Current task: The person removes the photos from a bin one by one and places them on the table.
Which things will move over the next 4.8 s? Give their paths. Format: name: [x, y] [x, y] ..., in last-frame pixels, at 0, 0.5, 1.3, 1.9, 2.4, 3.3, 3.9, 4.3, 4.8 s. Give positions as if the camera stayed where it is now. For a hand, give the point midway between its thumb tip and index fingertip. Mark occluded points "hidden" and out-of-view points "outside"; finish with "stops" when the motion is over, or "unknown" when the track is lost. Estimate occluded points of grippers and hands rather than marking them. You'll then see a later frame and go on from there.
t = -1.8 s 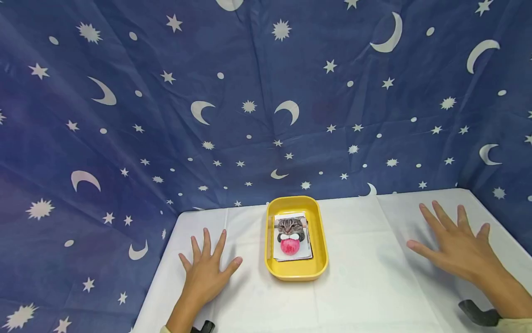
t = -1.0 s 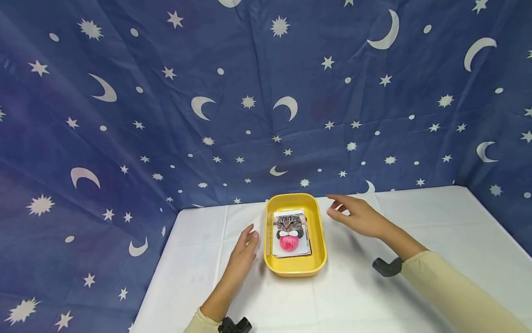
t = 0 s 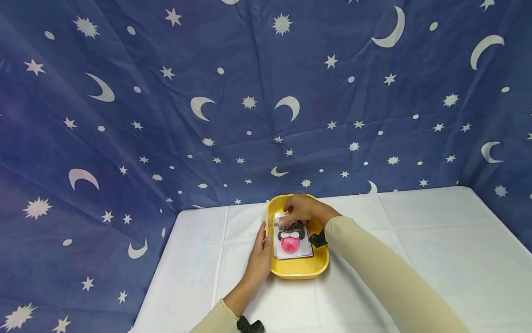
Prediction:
photo of tabby cat with pink yarn ball: [293, 238] [293, 239] [296, 243] [297, 252] [297, 251] [292, 239] [320, 226] [345, 231] [355, 231]
right hand: [281, 218] [281, 224] [286, 227] [288, 234] [288, 237] [289, 223] [314, 203] [340, 208] [346, 211]

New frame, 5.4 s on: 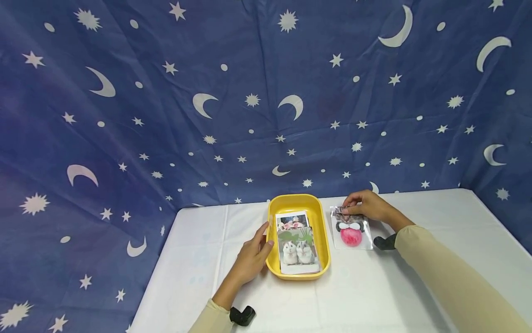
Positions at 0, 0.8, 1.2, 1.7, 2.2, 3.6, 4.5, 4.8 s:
right hand: [342, 210] [340, 210] [340, 207] [309, 203] [285, 223] [284, 234] [289, 235] [292, 235]

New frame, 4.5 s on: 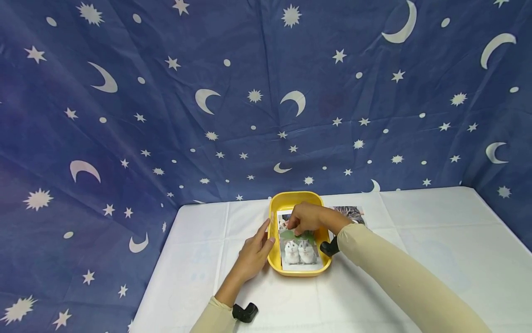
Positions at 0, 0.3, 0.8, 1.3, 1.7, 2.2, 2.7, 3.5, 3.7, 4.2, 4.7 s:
photo of two white hamsters: [300, 250] [301, 250] [300, 250] [299, 249] [299, 241] [340, 232] [365, 257] [361, 269] [361, 267] [362, 270] [357, 274]
right hand: [291, 232] [294, 232] [291, 232] [294, 232] [300, 223] [340, 212] [363, 235] [358, 249] [359, 247] [360, 250] [354, 235]

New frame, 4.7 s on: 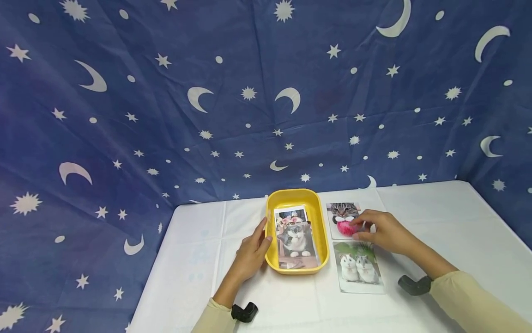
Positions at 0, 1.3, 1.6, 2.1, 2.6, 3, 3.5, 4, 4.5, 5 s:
photo of gray and white cat on pink: [296, 245] [296, 246] [296, 246] [296, 245] [295, 245] [294, 243] [297, 238] [337, 231] [387, 247] [402, 263]
right hand: [351, 232] [281, 229] [281, 230] [287, 228] [286, 227] [291, 226] [301, 219] [338, 209] [386, 224] [396, 240]

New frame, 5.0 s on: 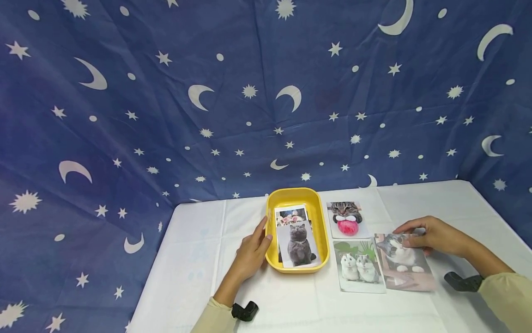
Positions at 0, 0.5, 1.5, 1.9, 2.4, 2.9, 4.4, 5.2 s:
photo of sitting dark gray cat: [298, 244] [298, 244] [298, 244] [298, 244] [298, 245] [297, 245] [320, 222] [376, 210]
right hand: [396, 239] [396, 241] [312, 211] [285, 217] [283, 226] [284, 227] [318, 202] [375, 191]

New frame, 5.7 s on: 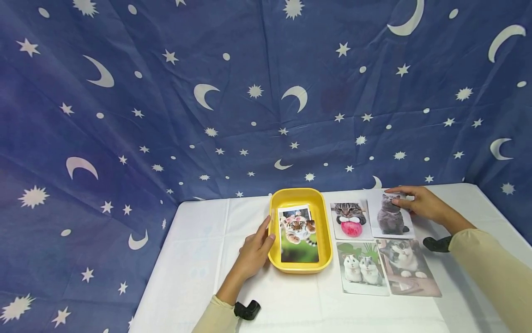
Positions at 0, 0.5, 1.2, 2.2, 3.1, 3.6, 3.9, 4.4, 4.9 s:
photo of tiger cub on green: [298, 236] [298, 236] [298, 236] [298, 236] [300, 242] [299, 242] [300, 243] [306, 233] [379, 230]
right hand: [387, 197] [385, 197] [382, 190] [285, 211] [288, 230] [287, 232] [290, 233] [302, 214] [376, 208]

